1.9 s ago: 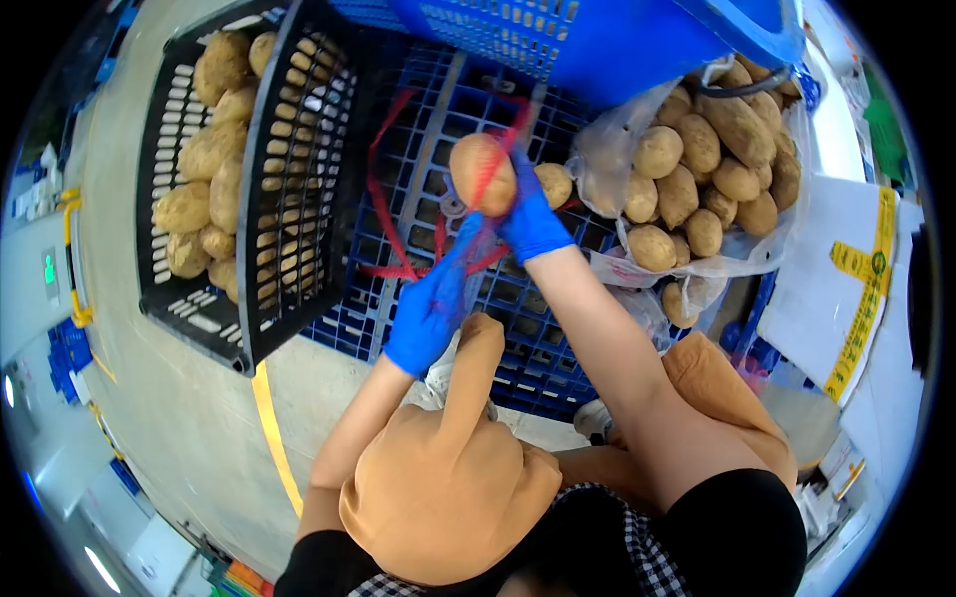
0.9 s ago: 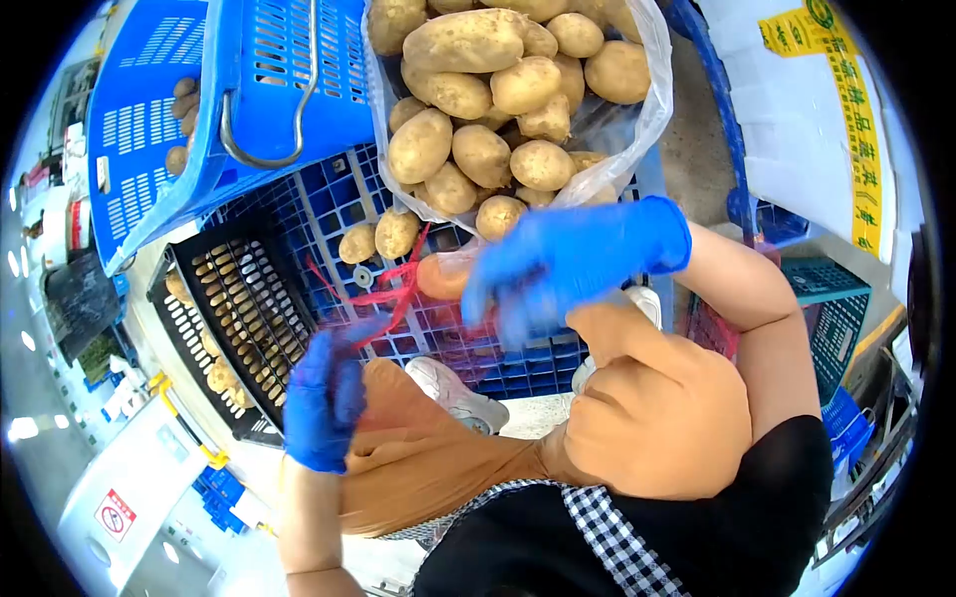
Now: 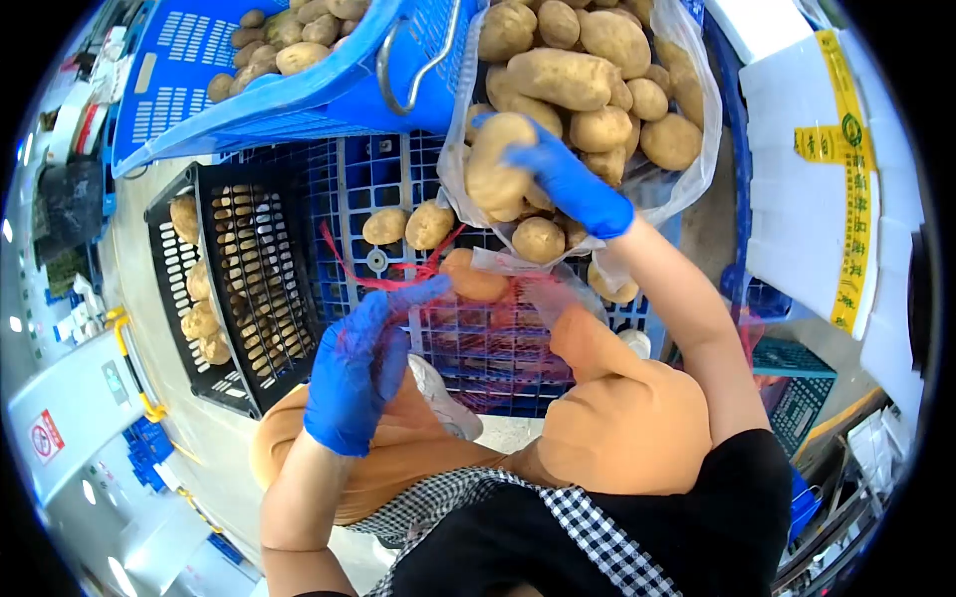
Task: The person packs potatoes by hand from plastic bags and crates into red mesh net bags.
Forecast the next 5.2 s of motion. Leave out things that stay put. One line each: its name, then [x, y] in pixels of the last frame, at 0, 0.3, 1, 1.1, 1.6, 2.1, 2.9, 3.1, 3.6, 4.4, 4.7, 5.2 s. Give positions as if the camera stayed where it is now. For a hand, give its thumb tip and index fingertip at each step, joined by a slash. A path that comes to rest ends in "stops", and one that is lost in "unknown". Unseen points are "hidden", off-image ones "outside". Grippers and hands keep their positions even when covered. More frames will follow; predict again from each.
red mesh net bag: [471, 321] [489, 325] [444, 267] [431, 284] [427, 336] [401, 302] [415, 243] [640, 236] [839, 410] hidden hidden hidden
red mesh net bag: [351, 269] [351, 269] [351, 269] [351, 269] [351, 269] [351, 269] [351, 269] [351, 269] [351, 269] [366, 294] [345, 273] [354, 229]
oval potato: [475, 275] [487, 288] [459, 306] [455, 309] [434, 322] [453, 343] [493, 389] [615, 381] hidden hidden hidden hidden
large oval potato: [499, 161] [591, 144] [479, 290] [475, 292] [398, 263] [430, 299] [438, 260] [674, 278] hidden hidden hidden hidden
left hand: [385, 292]/[435, 296] [393, 256]/[448, 254] [422, 282]/[456, 230] [426, 290]/[461, 241] [336, 230]/[375, 238] [356, 247]/[391, 222] [312, 250]/[359, 203] [288, 249]/[322, 227] [443, 297]/[431, 267] [416, 289]/[419, 279] [307, 260]/[317, 254] [243, 269]/[249, 263]
right hand: [513, 153]/[484, 125] [639, 105]/[545, 95] [482, 320]/[452, 261] [466, 304]/[440, 264] [463, 240]/[361, 203] [414, 286]/[405, 275] [431, 268]/[455, 299] [642, 337]/[625, 393] [801, 476]/[804, 458] [561, 261]/[552, 249] [345, 283]/[318, 264] [451, 223]/[456, 246]

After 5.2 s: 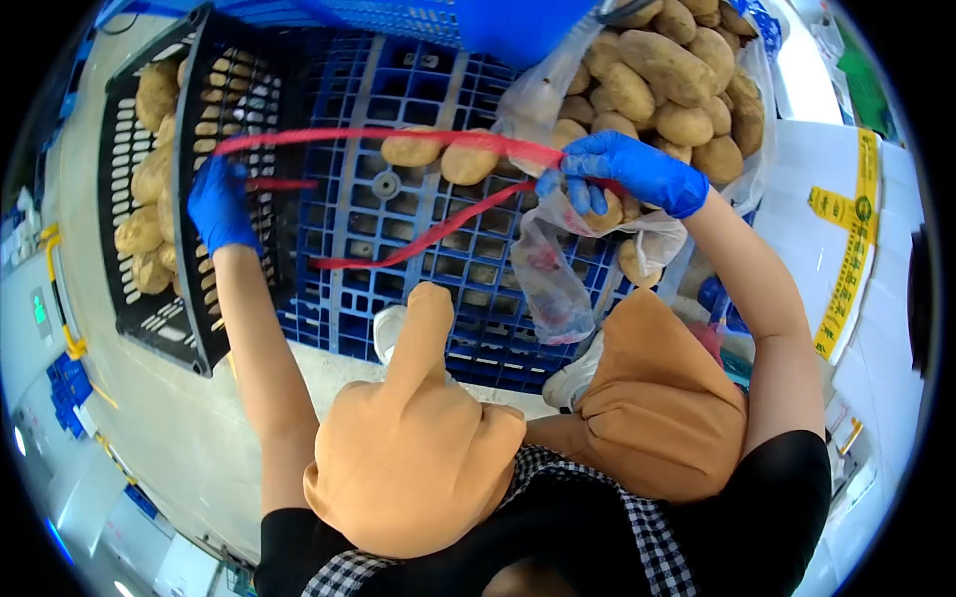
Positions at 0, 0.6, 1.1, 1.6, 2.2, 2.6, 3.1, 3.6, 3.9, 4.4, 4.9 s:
red mesh net bag: [391, 136] [598, 211] [676, 145] [702, 146] [711, 168] [721, 176] [710, 174] [724, 182] [715, 183] [684, 143] [684, 160]
left hand: [221, 158]/[231, 152] [575, 201]/[561, 199] [648, 58]/[660, 80] [686, 113]/[690, 122] [704, 120]/[683, 121] [687, 147]/[690, 153] [685, 162]/[677, 159] [705, 171]/[694, 175] [695, 166]/[688, 164] [647, 71]/[657, 82] [643, 148]/[635, 125]
right hand: [567, 157]/[550, 185] [611, 218]/[599, 225] [693, 202]/[682, 206] [732, 145]/[695, 145] [708, 159]/[699, 163] [715, 170]/[701, 168] [697, 170]/[676, 155] [711, 179]/[697, 148] [706, 188]/[693, 168] [683, 179]/[682, 182] [730, 155]/[719, 149]

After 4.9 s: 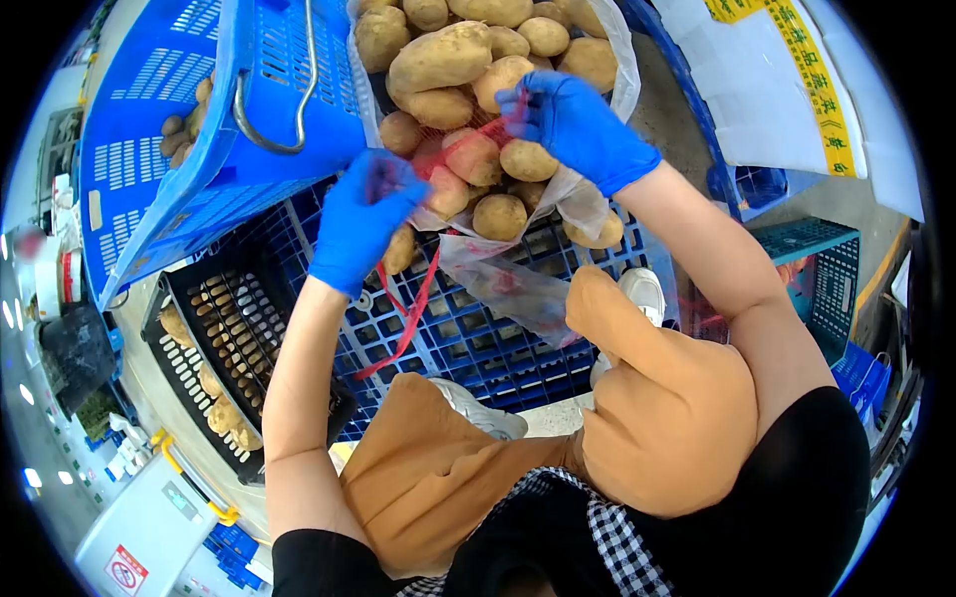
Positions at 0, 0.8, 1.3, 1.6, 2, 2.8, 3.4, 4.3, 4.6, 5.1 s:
red mesh net bag: [456, 157] [422, 189] [461, 212] [455, 198] [492, 196] [406, 219] [363, 249] [421, 284] [389, 301] [432, 284]
smooth pale potato: [503, 82] [471, 92] [504, 155] [504, 155] [516, 156] [514, 118] stops
large tapered potato: hidden hidden hidden hidden hidden [587, 69] [539, 83] [455, 187] [396, 209] [246, 330]
left hand: [419, 184]/[408, 166] [420, 132]/[427, 128] [459, 169]/[459, 137] [471, 148]/[474, 112] [493, 162]/[509, 129] [398, 183]/[405, 160] [348, 221]/[344, 206] [420, 257]/[423, 254] [375, 266]/[386, 251] [422, 268]/[432, 248]
right hand: [528, 82]/[512, 90] [498, 131]/[484, 61] [479, 109]/[468, 93] [530, 50]/[524, 32] [579, 97]/[549, 65] [518, 88]/[530, 31] [596, 49]/[490, 47] [408, 212]/[386, 173] [366, 283]/[328, 178] [199, 384]/[180, 350]

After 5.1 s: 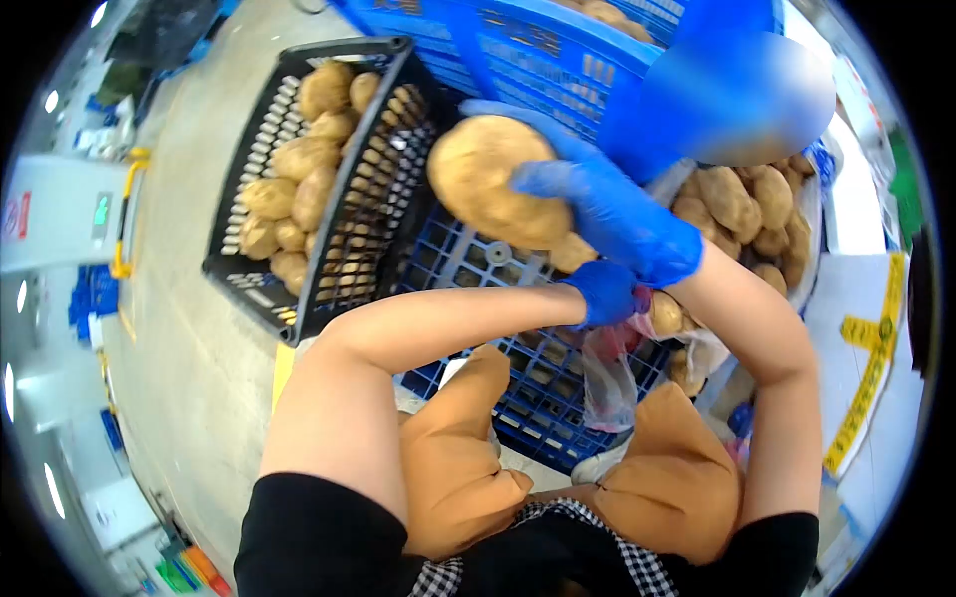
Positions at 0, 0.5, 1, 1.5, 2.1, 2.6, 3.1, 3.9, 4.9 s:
red mesh net bag: [627, 316] [618, 321] [638, 311] [734, 309] [759, 256] [766, 252] [762, 258] [741, 263] [757, 263]
long potato: [724, 197] [724, 197] [724, 197] [781, 215] [787, 230] stops
large tapered potato: [497, 182] [580, 191] [749, 287] [770, 287] stops
left hand: [644, 304]/[645, 296] [630, 308]/[625, 305] [657, 301]/[662, 300] [744, 291]/[752, 286] [765, 237]/[771, 231] [769, 231]/[786, 225] [764, 238]/[781, 237] [740, 247]/[764, 240] [762, 238]/[779, 230]
right hand: [513, 176]/[483, 117] [631, 241]/[607, 128] [764, 310]/[787, 282] [782, 229]/[797, 202] [781, 186]/[783, 182] [790, 193]/[791, 186] [772, 160]/[792, 162] [772, 168]/[772, 162] [799, 215]/[803, 196]

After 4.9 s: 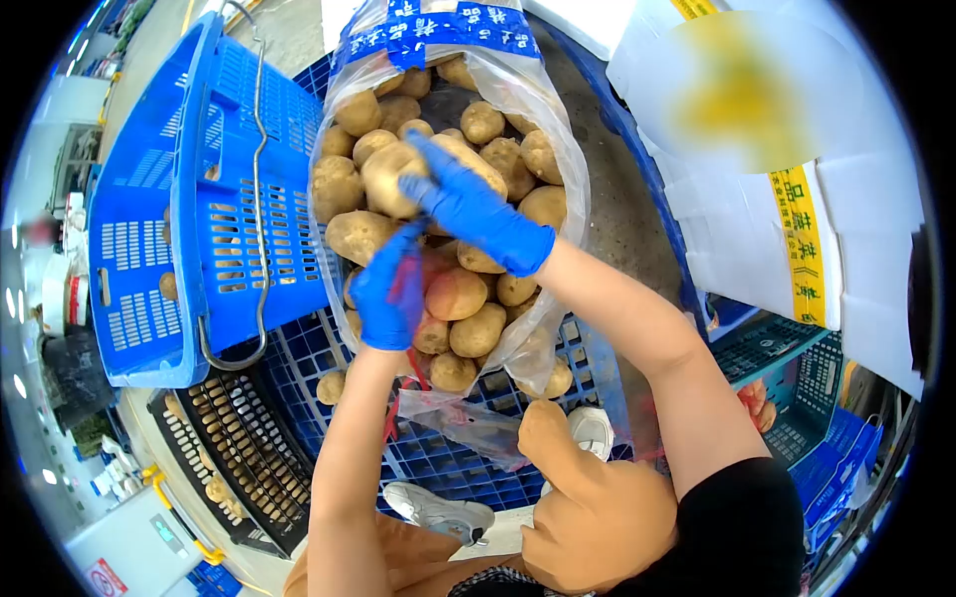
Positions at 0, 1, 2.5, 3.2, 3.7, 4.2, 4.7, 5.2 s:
red mesh net bag: [423, 291] [416, 251] [410, 251] [410, 248] [412, 253] [413, 250] [382, 314] [313, 386]
plump round potato: [394, 179] [366, 190] stops
large brown potato: hidden hidden [373, 142] [430, 90] [468, 95] [447, 130] [442, 217] [442, 217]
large rough-ended potato: hidden hidden hidden hidden hidden [446, 73] [472, 122] [411, 267]
left hand: [411, 252]/[413, 221] [396, 223]/[403, 193] [388, 217]/[393, 192] [396, 222]/[397, 190] [397, 221]/[401, 189] [391, 217]/[397, 192] [369, 271]/[371, 249] [301, 346]/[312, 321]
right hand: [405, 181]/[410, 135] [444, 81]/[457, 47] [445, 136]/[430, 120] [435, 55]/[424, 67] [452, 62]/[454, 66] [446, 76]/[444, 64] [533, 98]/[485, 105] [445, 250]/[370, 294]

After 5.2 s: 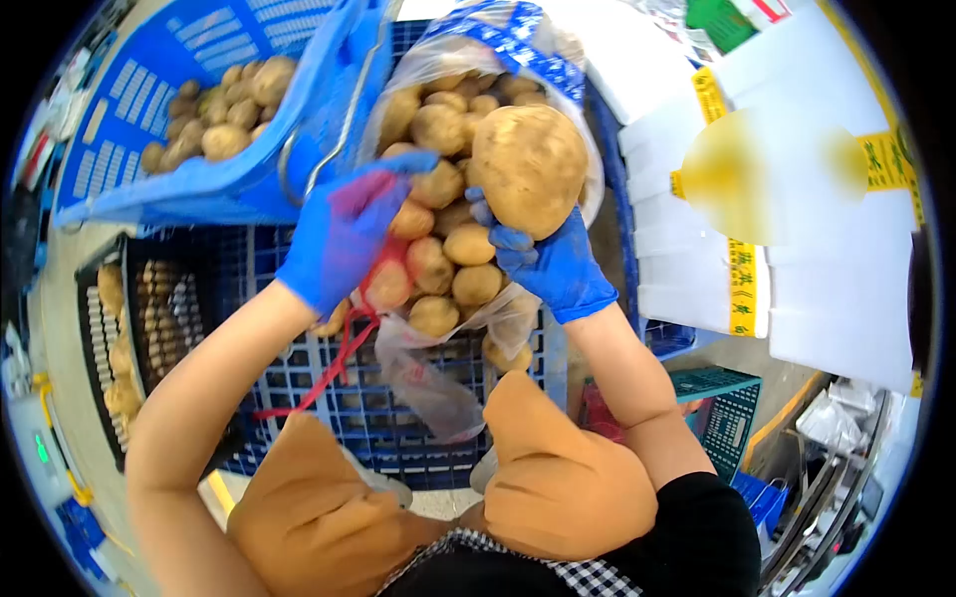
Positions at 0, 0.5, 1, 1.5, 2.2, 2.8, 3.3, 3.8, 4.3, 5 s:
red mesh net bag: [381, 239] [378, 232] [373, 272] [376, 266] [392, 266] [372, 312] [377, 305] [437, 281] [372, 296] [382, 279]
large rough-ended potato: [527, 169] [446, 226] [530, 234] [428, 273] [512, 248] [432, 297] [423, 283] [436, 224] [398, 256] [387, 246]
left hand: [405, 189]/[414, 179] [380, 186]/[395, 185] [384, 231]/[375, 224] [403, 222]/[408, 231] [386, 248]/[402, 217] [425, 226]/[433, 232] [419, 246]/[433, 230] [493, 373]/[523, 312] [347, 231]/[354, 184] [389, 279]/[375, 231]
right hand: [552, 170]/[486, 175] [512, 184]/[432, 195] [539, 199]/[469, 190] [431, 276]/[421, 235] [559, 230]/[489, 207] [464, 282]/[419, 257] [409, 244]/[399, 225] [429, 224]/[439, 189] [406, 285]/[397, 220] [438, 251]/[414, 220]

